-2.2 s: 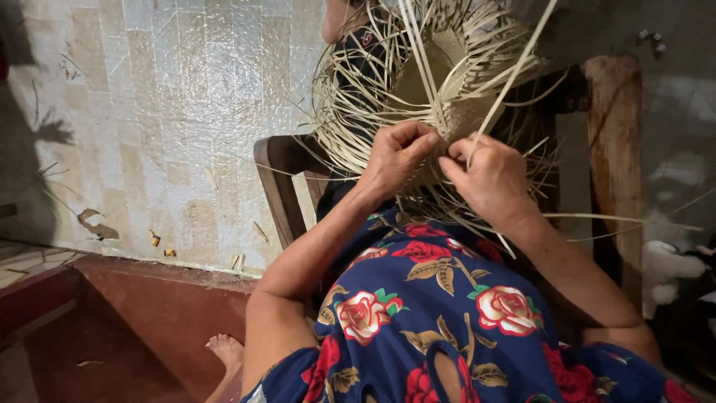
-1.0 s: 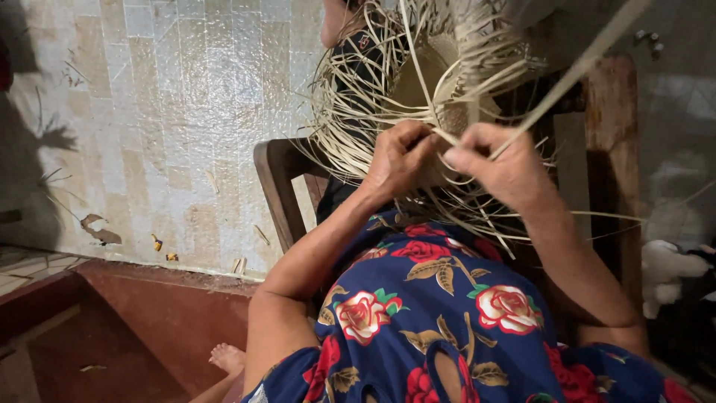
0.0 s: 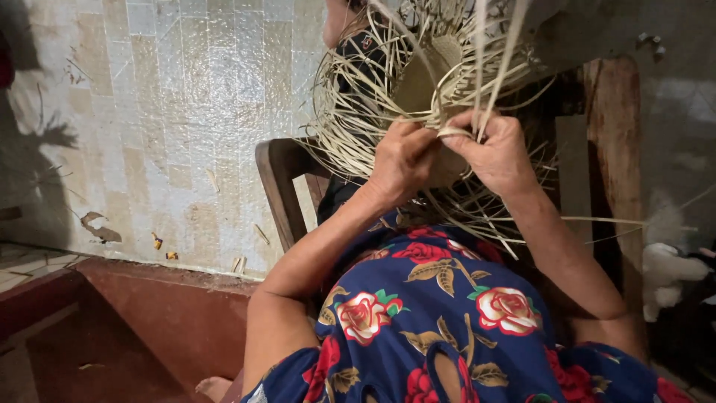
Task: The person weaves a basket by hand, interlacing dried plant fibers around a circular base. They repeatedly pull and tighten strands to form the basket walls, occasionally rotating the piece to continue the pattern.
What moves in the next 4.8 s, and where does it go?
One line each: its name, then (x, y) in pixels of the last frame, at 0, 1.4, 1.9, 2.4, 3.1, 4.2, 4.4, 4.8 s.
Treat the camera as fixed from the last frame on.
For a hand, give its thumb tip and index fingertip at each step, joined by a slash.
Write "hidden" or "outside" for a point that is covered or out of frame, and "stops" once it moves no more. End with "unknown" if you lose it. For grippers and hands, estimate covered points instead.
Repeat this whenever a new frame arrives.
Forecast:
left hand: (440, 142)/(440, 142) (426, 131)/(422, 126) (452, 133)/(441, 130) (445, 131)/(437, 127) (443, 129)/(439, 135) (428, 140)/(424, 139) (425, 150)/(425, 147) (419, 150)/(431, 141)
right hand: (443, 138)/(445, 124) (440, 187)/(440, 185) (449, 136)/(443, 122) (447, 129)/(432, 113) (437, 140)/(438, 137) (437, 169)/(441, 169) (434, 165)/(442, 157) (423, 129)/(420, 126)

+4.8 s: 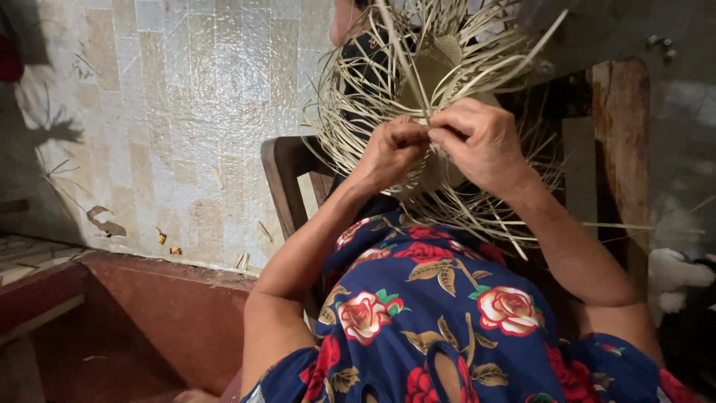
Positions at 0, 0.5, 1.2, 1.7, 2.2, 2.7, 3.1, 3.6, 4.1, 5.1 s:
left hand: (425, 150)/(437, 141) (442, 145)/(447, 143) (441, 135)/(449, 138) (448, 137)/(452, 135) (445, 141)/(446, 137) (446, 145)/(450, 136) (445, 139)/(448, 137) (448, 143)/(446, 138) (444, 132)/(445, 131) (443, 133)/(436, 127)
right hand: (430, 129)/(427, 125) (440, 119)/(438, 110) (472, 143)/(463, 134) (453, 163)/(456, 156) (460, 154)/(458, 149) (443, 133)/(443, 107) (443, 168)/(452, 164) (461, 151)/(465, 146) (529, 126)/(659, 95) (452, 179)/(455, 181)

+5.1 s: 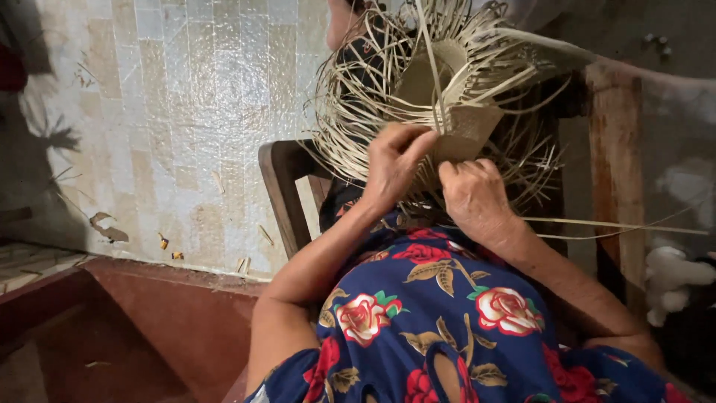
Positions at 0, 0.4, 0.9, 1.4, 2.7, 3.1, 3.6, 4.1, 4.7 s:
left hand: (437, 136)/(430, 130) (455, 132)/(445, 128) (451, 128)/(436, 121) (441, 131)/(433, 127) (438, 122)/(440, 126) (439, 120)/(431, 139) (465, 204)/(460, 207) (431, 147)/(430, 145) (433, 139)/(440, 132)
right hand: (448, 181)/(451, 183) (445, 154)/(448, 144) (447, 117)/(431, 101) (449, 121)/(441, 120) (436, 136)/(438, 130) (358, 229)/(344, 217) (442, 150)/(446, 156) (440, 161)/(440, 156) (435, 120)/(440, 118)

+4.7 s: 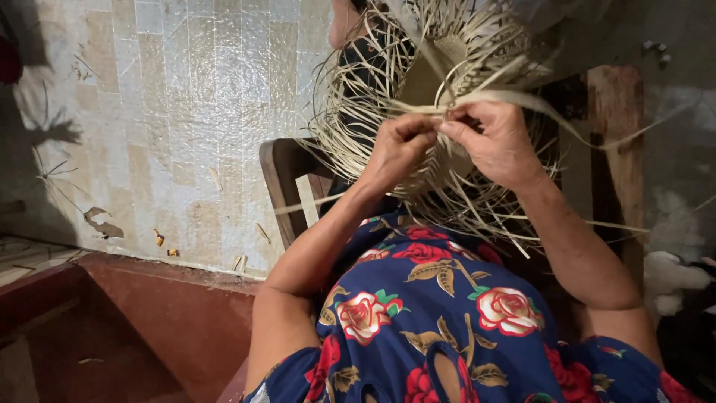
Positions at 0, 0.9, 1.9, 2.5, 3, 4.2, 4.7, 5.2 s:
left hand: (436, 140)/(443, 133) (448, 136)/(451, 133) (447, 142)/(444, 138) (439, 134)/(444, 127) (445, 131)/(446, 130) (459, 134)/(446, 128) (447, 127)/(441, 132) (448, 123)/(448, 123)
right hand: (439, 121)/(444, 119) (471, 141)/(465, 148) (461, 138)/(452, 126) (438, 123)/(440, 115) (456, 165)/(480, 124) (443, 173)/(449, 180) (453, 126)/(443, 112) (424, 153)/(435, 154)

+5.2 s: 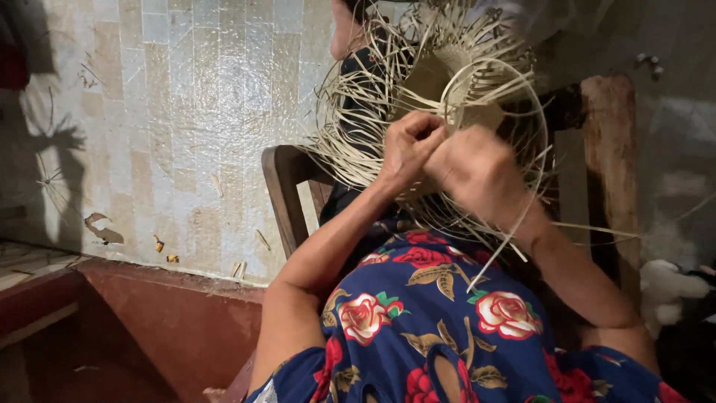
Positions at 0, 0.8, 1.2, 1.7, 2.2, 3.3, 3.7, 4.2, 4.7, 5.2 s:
left hand: (447, 129)/(447, 129) (431, 139)/(440, 135) (434, 130)/(435, 119) (450, 132)/(451, 129) (453, 138)/(449, 133) (454, 121)/(450, 120) (451, 124)/(448, 120) (444, 134)/(446, 124) (445, 133)/(448, 125) (453, 134)/(450, 127)
right hand: (423, 158)/(434, 159) (441, 127)/(437, 114) (452, 143)/(452, 138) (473, 136)/(467, 157) (464, 142)/(458, 137) (456, 125)/(453, 113) (459, 124)/(463, 114) (450, 142)/(444, 124) (453, 132)/(441, 119) (439, 153)/(440, 133)

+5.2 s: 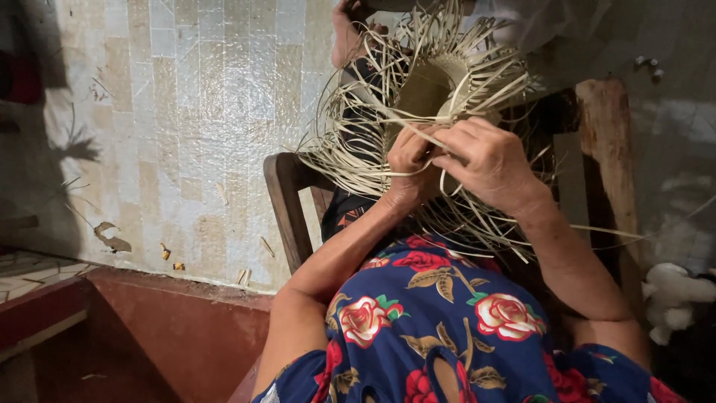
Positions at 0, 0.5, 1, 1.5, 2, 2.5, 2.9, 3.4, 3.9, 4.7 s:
partly woven straw basket: (441, 116) (441, 117) (441, 117) (437, 118) (438, 115) (441, 115) (407, 148) (396, 157) (462, 126) (413, 154)
bunch of loose dried fibers: hidden hidden hidden hidden hidden hidden hidden hidden (355, 134) (402, 61)
left hand: (448, 139)/(445, 132) (446, 133)/(443, 132) (442, 143)/(447, 134) (374, 130)/(384, 123) (427, 134)/(426, 130) (428, 135)/(429, 140) (386, 174)/(379, 192) (374, 189)/(364, 192) (399, 185)/(369, 168) (332, 96)/(336, 53)
right hand: (434, 158)/(434, 138) (469, 143)/(471, 146) (455, 132)/(451, 114) (462, 135)/(464, 133) (451, 142)/(454, 140) (487, 192)/(474, 182) (474, 180)/(472, 155) (438, 149)/(442, 117) (448, 208)/(497, 121) (408, 202)/(442, 126)

